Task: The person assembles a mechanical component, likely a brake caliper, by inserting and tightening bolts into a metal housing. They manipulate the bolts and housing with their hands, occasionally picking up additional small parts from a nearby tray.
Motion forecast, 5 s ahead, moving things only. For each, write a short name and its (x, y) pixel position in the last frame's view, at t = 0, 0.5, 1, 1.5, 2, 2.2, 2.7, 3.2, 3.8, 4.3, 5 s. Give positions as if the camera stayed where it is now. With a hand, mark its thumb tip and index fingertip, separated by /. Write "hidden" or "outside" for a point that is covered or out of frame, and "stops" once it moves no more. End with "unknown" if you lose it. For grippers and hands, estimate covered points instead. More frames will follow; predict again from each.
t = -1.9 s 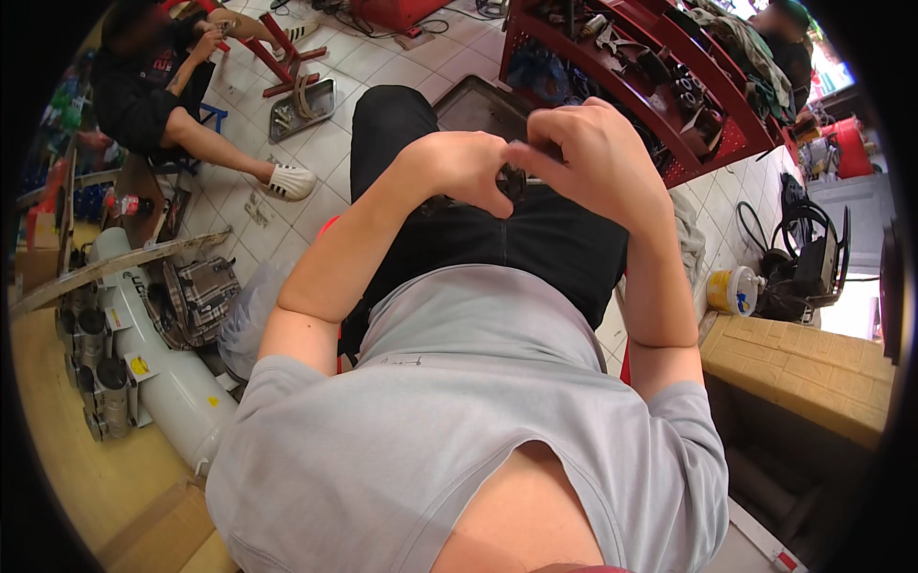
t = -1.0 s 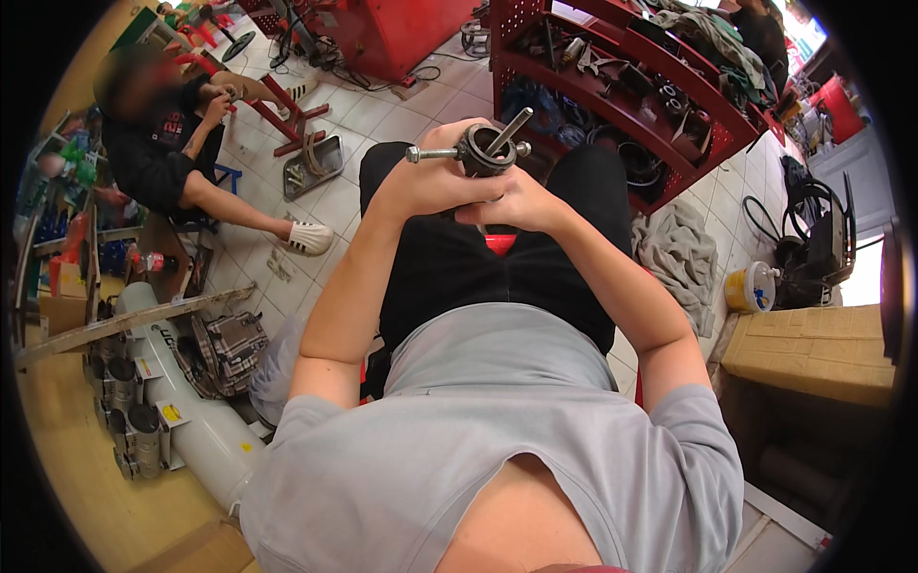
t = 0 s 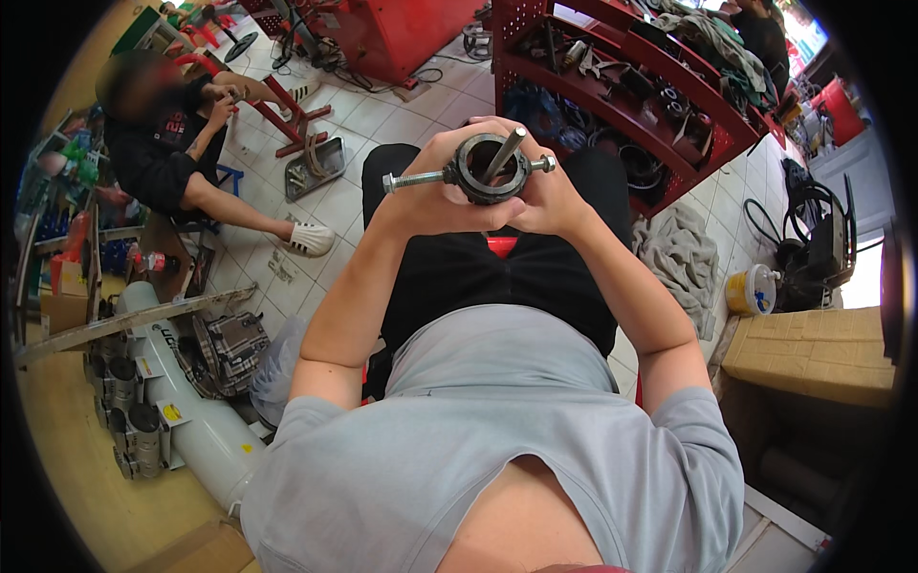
metal ring housing with side bolts and center rod: (488, 168) (464, 162) (468, 172) (465, 170) (474, 168) (481, 174) (503, 197) (507, 195) (561, 157) (575, 147) (572, 145)
left hand: (516, 208)/(513, 163) (484, 206)/(483, 163) (487, 217)/(494, 169) (499, 228)/(495, 163) (506, 226)/(502, 165) (510, 231)/(507, 169) (524, 248)/(523, 185) (518, 290)/(534, 168) (470, 157)/(458, 134) (445, 116)/(464, 115) (448, 112)/(464, 106)
right hand: (482, 203)/(480, 123) (477, 190)/(486, 181) (464, 207)/(460, 190) (468, 199)/(463, 177) (481, 229)/(471, 176) (466, 243)/(462, 175) (474, 253)/(462, 207) (467, 250)/(467, 210) (512, 189)/(529, 173) (531, 169)/(537, 149) (535, 167)/(541, 147)

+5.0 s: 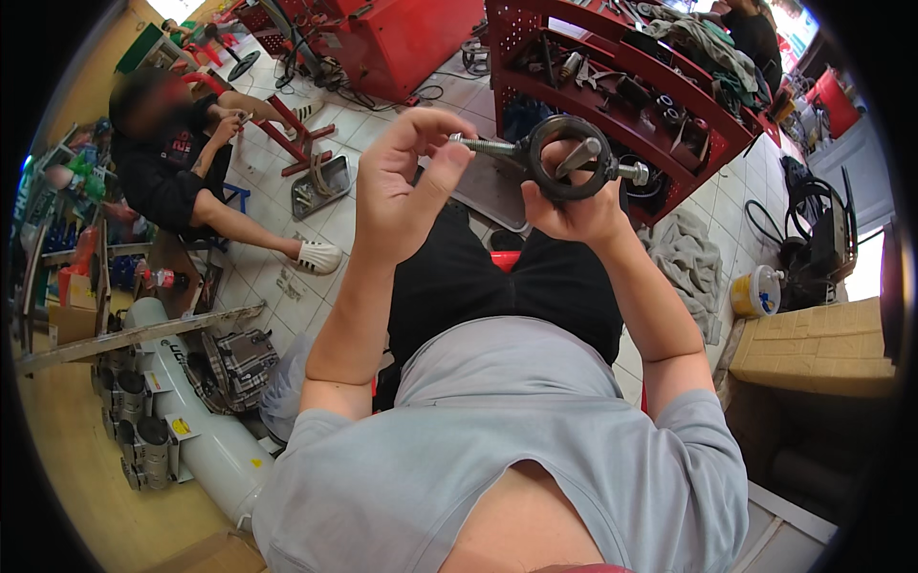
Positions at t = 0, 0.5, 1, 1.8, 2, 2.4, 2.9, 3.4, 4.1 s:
metal ring housing with side bolts and center rod: (567, 159) (564, 158) (543, 159) (553, 133) (559, 129) (550, 136) (555, 140) (554, 141) (549, 146)
left hand: (448, 133)/(463, 126) (442, 122)/(454, 122) (451, 140)/(468, 169) (459, 134)/(457, 122) stops
right hand: (533, 182)/(537, 162) (529, 186)/(543, 156) (528, 186)/(537, 156) (529, 171)/(545, 141) (533, 171)/(549, 140) (525, 183)/(536, 135) (527, 181)/(541, 136) stops

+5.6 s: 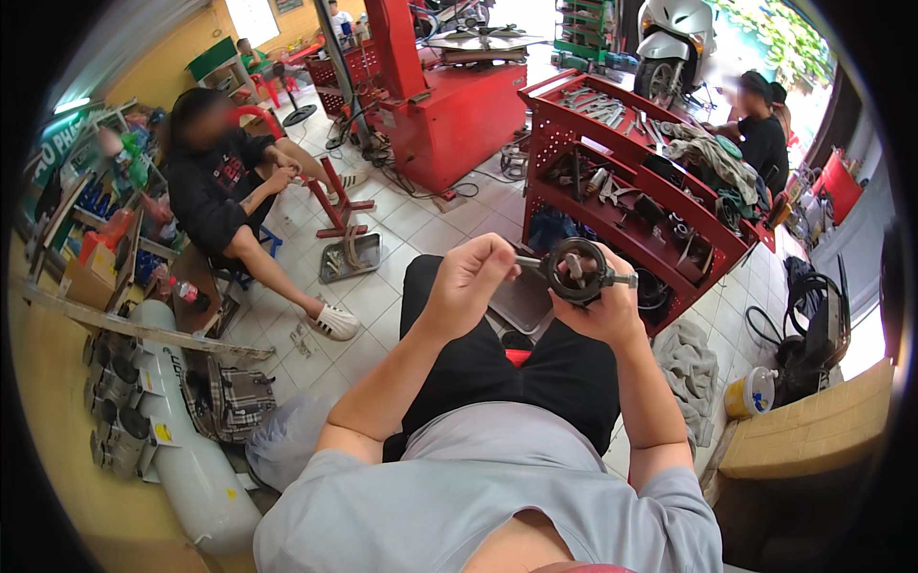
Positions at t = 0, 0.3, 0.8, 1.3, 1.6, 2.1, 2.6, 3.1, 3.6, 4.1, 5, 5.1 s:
left hand: (509, 272)/(512, 250) (507, 263)/(513, 259) (509, 264)/(516, 268) (501, 251)/(513, 256) (506, 251)/(518, 256) (506, 275)/(510, 253) (514, 264)/(518, 254) (504, 253)/(511, 259) (509, 275)/(514, 260) (511, 255)/(525, 252) (521, 304)/(514, 227) (541, 325)/(528, 226)

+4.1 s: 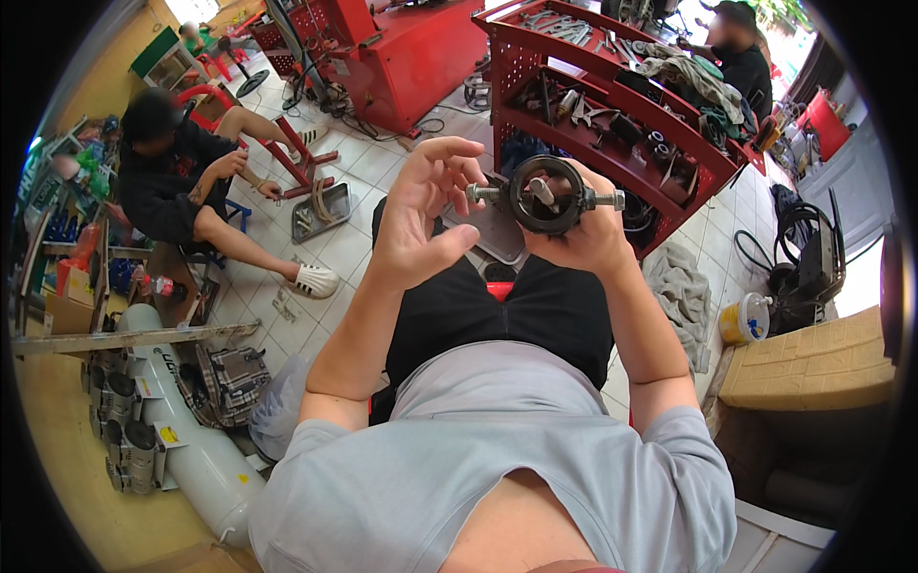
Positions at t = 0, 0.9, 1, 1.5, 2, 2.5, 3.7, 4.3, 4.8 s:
metal ring housing with side bolts and center rod: (545, 195) (543, 194) (540, 194) (513, 194) (537, 190) (542, 192) (536, 197) (511, 216) (508, 217)
left hand: (466, 177)/(486, 173) (487, 233)/(471, 147) (514, 256)/(486, 144) (530, 244)/(496, 161) (476, 187)/(472, 199) (477, 211)/(466, 209) (474, 203)/(456, 162) (491, 212)/(473, 185) (487, 202)/(471, 186)
right hand: (524, 225)/(538, 192) (522, 226)/(533, 189) (519, 229)/(527, 185) (513, 249)/(506, 193) (516, 233)/(518, 187) (517, 233)/(523, 191) (513, 237)/(519, 191) (500, 249)/(498, 207) (496, 252)/(511, 193)

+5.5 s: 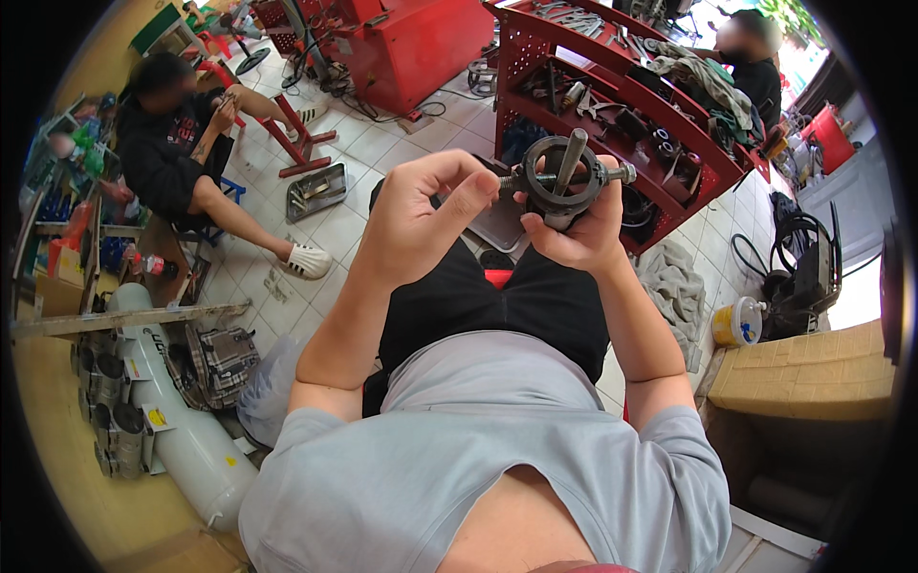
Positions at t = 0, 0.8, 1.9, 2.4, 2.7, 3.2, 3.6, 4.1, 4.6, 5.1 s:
metal ring housing with side bolts and center rod: (559, 179) (559, 181) (525, 197) (528, 191) (561, 175) (551, 177) (551, 174) (517, 192) (541, 174) (548, 164)
left hand: (494, 187)/(486, 188) (499, 205)/(484, 159) (516, 195)/(503, 186) (500, 175)/(494, 167) (490, 173)/(495, 170) (481, 162)/(484, 189) (485, 168)/(482, 193) (503, 193)/(495, 157) (479, 152)/(482, 170) (492, 158)/(487, 185)
right hand: (522, 222)/(558, 167) (517, 221)/(559, 159) (499, 227)/(528, 179) (502, 227)/(526, 173) (518, 215)/(544, 170) (518, 220)/(529, 167) (520, 223)/(529, 167) (501, 233)/(511, 186) (512, 215)/(548, 157) (519, 206)/(559, 141)

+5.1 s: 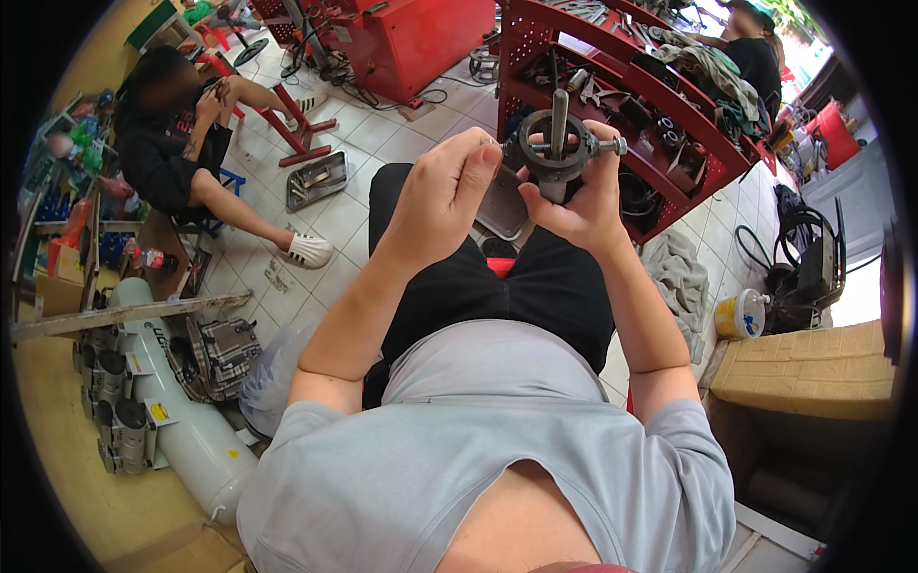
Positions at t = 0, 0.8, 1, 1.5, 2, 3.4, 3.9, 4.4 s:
metal ring housing with side bolts and center rod: (552, 150) (526, 142) (522, 142) (515, 139) (522, 157) (503, 172) (516, 174) (512, 177)
left hand: (494, 144)/(488, 171) (479, 135)/(472, 154) (482, 134)/(471, 151) (522, 173)/(519, 134) (520, 191)/(526, 144) (506, 155)/(509, 173) (516, 166)/(518, 169) (515, 158)/(519, 177)
right hand: (522, 193)/(563, 127) (505, 185)/(540, 97) (504, 182)/(530, 100) (499, 194)/(557, 90) (571, 152)/(574, 152) unknown

